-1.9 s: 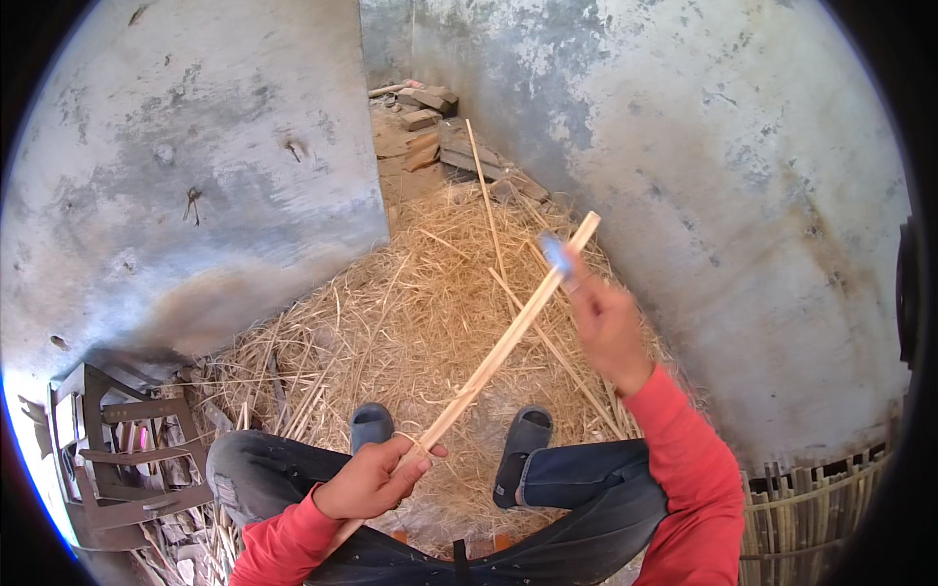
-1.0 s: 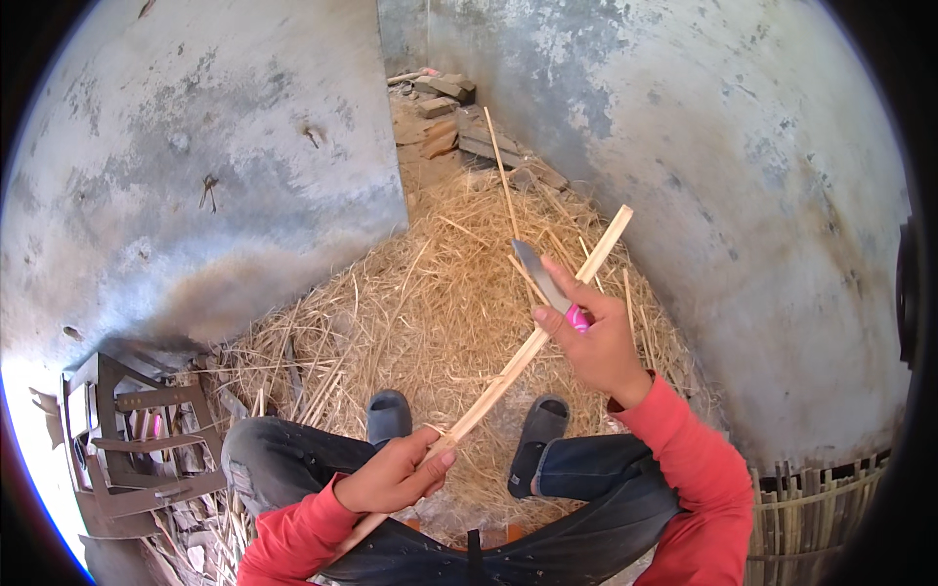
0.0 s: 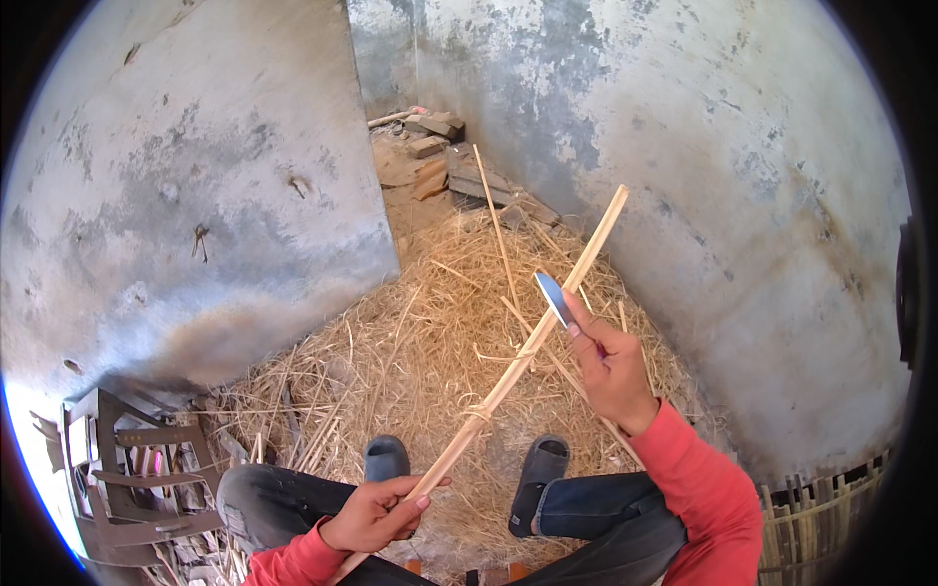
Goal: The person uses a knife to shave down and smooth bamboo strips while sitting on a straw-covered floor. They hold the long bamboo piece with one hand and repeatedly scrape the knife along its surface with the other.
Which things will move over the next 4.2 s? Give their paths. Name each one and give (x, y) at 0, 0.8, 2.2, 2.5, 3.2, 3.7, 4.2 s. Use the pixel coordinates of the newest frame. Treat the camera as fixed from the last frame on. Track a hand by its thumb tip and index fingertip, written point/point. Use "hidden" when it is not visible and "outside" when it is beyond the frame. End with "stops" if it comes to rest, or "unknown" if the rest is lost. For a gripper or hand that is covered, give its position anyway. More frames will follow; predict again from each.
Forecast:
long flat bamboo strip: (487, 406) (474, 413) (477, 434) (479, 435) (471, 408) (464, 413) (492, 422)
knife with pink handle: (566, 318) (540, 330) (504, 410) (501, 421) (580, 356) (524, 399) (592, 351)
right hand: (559, 351)/(551, 320) (538, 369)/(528, 333) (497, 425)/(502, 344) (515, 424)/(494, 359) (546, 377)/(557, 339) (532, 392)/(509, 376) (544, 362)/(552, 332)

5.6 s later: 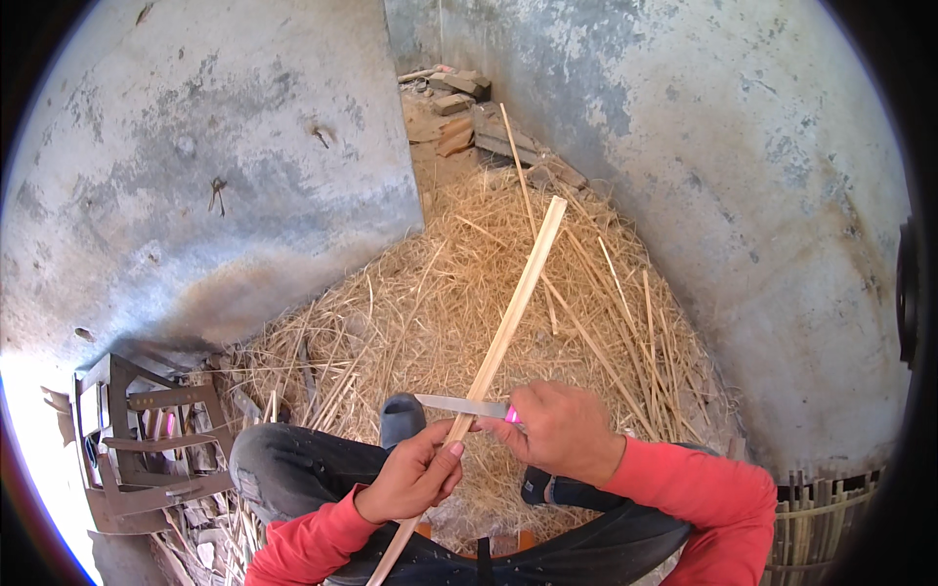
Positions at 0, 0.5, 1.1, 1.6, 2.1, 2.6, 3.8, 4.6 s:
long flat bamboo strip: (478, 393) (477, 425) (483, 420) (507, 427) (496, 401) (484, 394) (470, 386) (455, 396)
knife with pink handle: (487, 409) (548, 309) (630, 268) (641, 250) (605, 320) (486, 396) (478, 405) (475, 389)
left hand: (460, 446)/(478, 431) (458, 460)/(479, 446) (459, 458)/(482, 443) (474, 496)/(489, 451) (467, 463)/(472, 433) (460, 449)/(463, 423) (445, 439)/(455, 413) (442, 443)/(452, 423)
right hand: (492, 422)/(527, 411) (549, 329)/(576, 335) (601, 265)/(617, 279) (613, 260)/(632, 232) (568, 332)/(578, 332) (489, 412)/(495, 398) (481, 417)/(518, 425) (481, 398)/(513, 389)

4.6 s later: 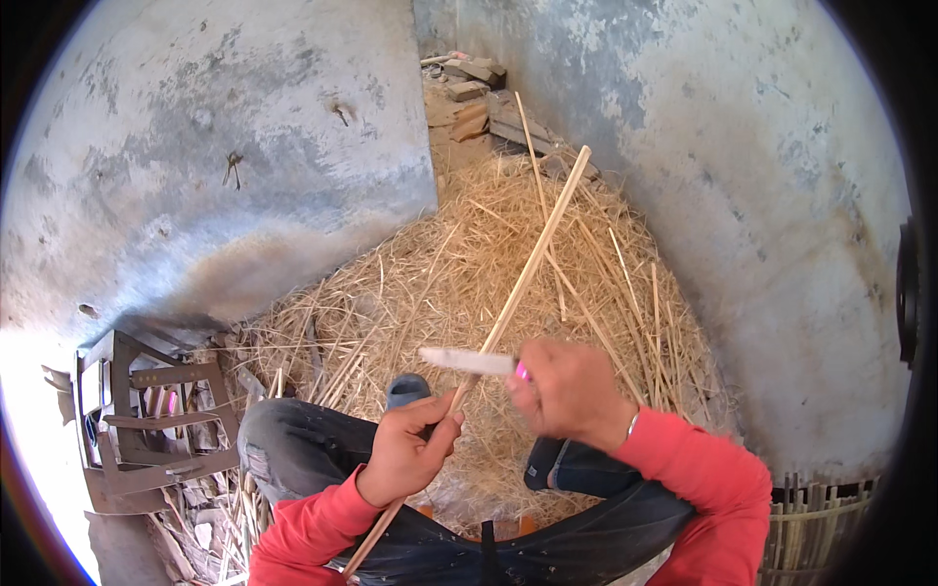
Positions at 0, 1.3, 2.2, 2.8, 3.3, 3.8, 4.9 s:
long flat bamboo strip: (472, 372) (502, 369) (521, 377) (519, 380) (511, 367) (527, 382) (511, 397)
knife with pink handle: (494, 365) (619, 226) (664, 228) (620, 254) (496, 372) (686, 198) (656, 205)
left hand: (458, 419)/(467, 399) (448, 444)/(460, 421) (463, 451)/(478, 428) (463, 453)/(478, 431) (458, 441)/(471, 419) (466, 458)/(477, 432) (462, 460)/(473, 436)
right hand: (501, 373)/(531, 366) (618, 255)/(628, 280) (661, 230)/(661, 249) (636, 264)/(627, 233) (529, 381)/(508, 359) (686, 205)/(685, 174) (657, 217)/(655, 183)

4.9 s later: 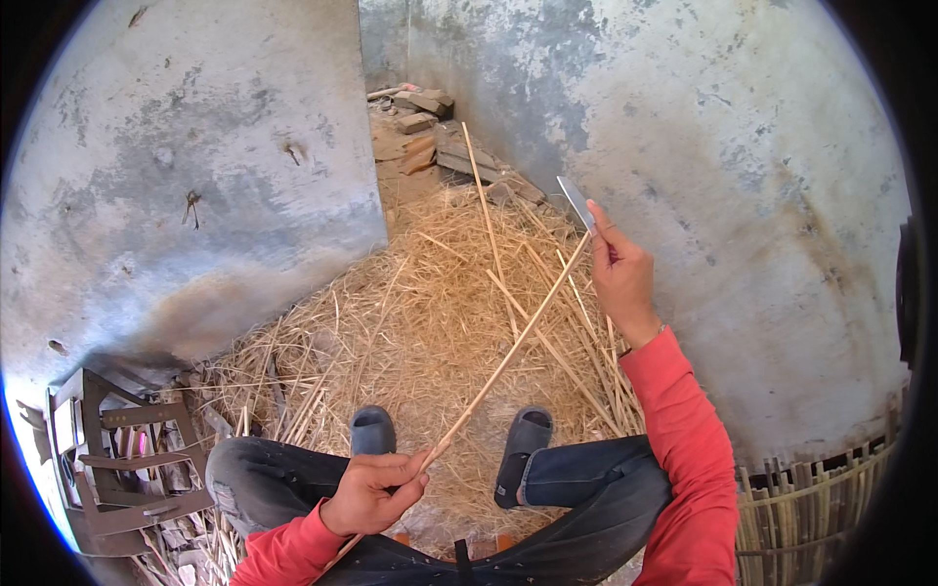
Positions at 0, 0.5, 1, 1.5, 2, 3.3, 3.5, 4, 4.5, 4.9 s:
long flat bamboo strip: (463, 419) (465, 415) (446, 393) (436, 399) (434, 393) (452, 393) (455, 392) (459, 375) (462, 378) (450, 380)
knife with pink handle: (591, 226) (593, 228) (461, 315) (435, 384) (434, 387) (546, 273) (546, 288) (538, 304) (556, 275) (487, 319)
left hand: (423, 481)/(431, 458) (421, 477)/(429, 454) (410, 464)/(417, 443) (409, 456)/(420, 439) (407, 454)/(420, 438) (410, 470)/(421, 456) (408, 466)/(419, 456) (407, 466)/(418, 453) (409, 466)/(420, 450) (409, 459)/(420, 441)
right hand: (592, 237)/(588, 205) (591, 240)/(586, 211) (491, 342)/(472, 313) (465, 397)/(443, 375) (462, 399)/(441, 367) (556, 287)/(546, 252) (555, 299)/(545, 264) (549, 318)/(538, 283) (549, 306)/(536, 274) (510, 341)/(493, 307)

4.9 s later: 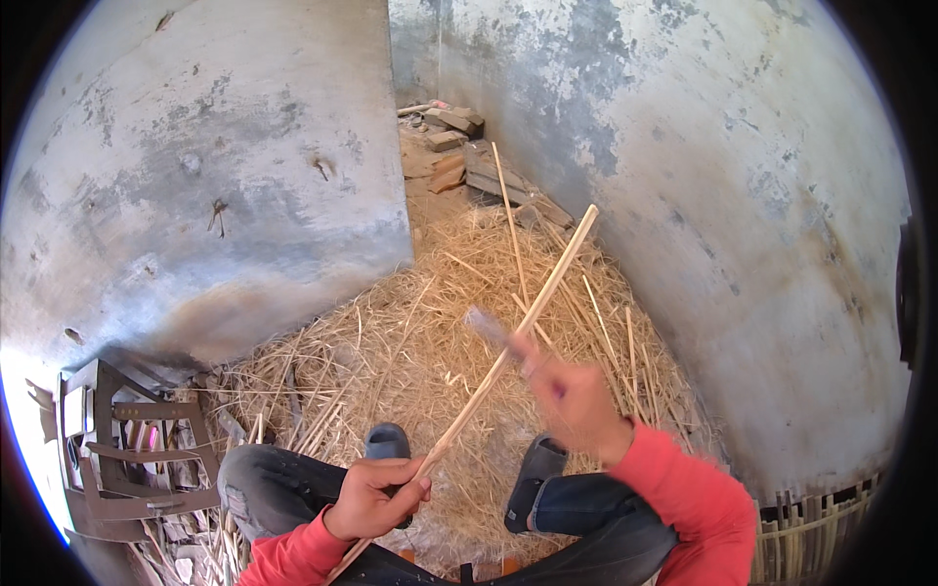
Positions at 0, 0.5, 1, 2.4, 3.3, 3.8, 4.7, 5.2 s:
long flat bamboo strip: (472, 406) (470, 405) (480, 420) (500, 428) (476, 414) (473, 415) (460, 404) (501, 431)
knife with pink handle: (513, 349) (458, 422) (518, 374) (601, 299) (525, 347) (515, 356) (495, 370) (643, 268)
left hand: (424, 481)/(437, 464) (425, 482)/(438, 460) (432, 493)/(447, 472) (432, 516)/(449, 471) (419, 510)/(439, 459) (416, 507)/(442, 462) (422, 479)/(445, 445) (431, 500)/(461, 473)
right hand: (534, 371)/(519, 336) (480, 438)/(469, 394) (497, 408)/(532, 323) (612, 317)/(609, 282) (545, 364)/(535, 328) (530, 375)/(521, 336) (508, 393)/(495, 358) (640, 279)/(641, 248)

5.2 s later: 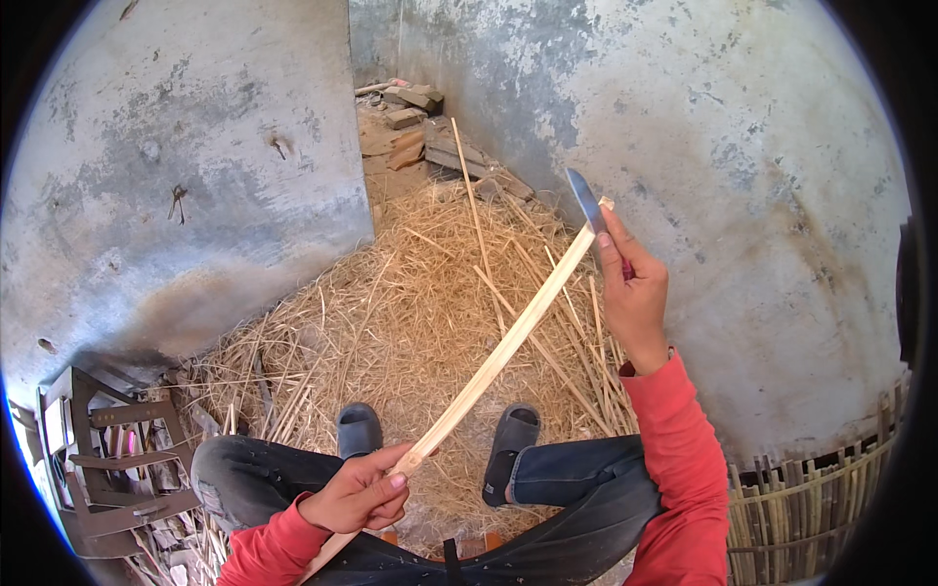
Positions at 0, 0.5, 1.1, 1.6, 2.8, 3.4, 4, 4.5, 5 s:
long flat bamboo strip: (466, 400) (425, 379) (431, 386) (427, 370) (426, 375) (426, 368) (431, 377) (427, 383) (417, 371)
knife with pink handle: (601, 230) (440, 366) (465, 307) (472, 297) (440, 331) (410, 389) (510, 260) (441, 321) (423, 349)
left hand: (402, 475)/(429, 447) (386, 451)/(409, 422) (394, 458)/(412, 416) (385, 451)/(406, 408) (392, 454)/(409, 410) (395, 449)/(408, 401) (384, 443)/(402, 479) (390, 442)/(399, 478) (381, 434)/(394, 468)
right hand: (598, 241)/(599, 211) (456, 385)/(437, 353) (490, 317)/(482, 275) (484, 331)/(473, 278) (455, 361)/(437, 322) (448, 390)/(429, 355) (514, 283)/(510, 245) (465, 336)/(450, 305) (445, 369)/(426, 335)

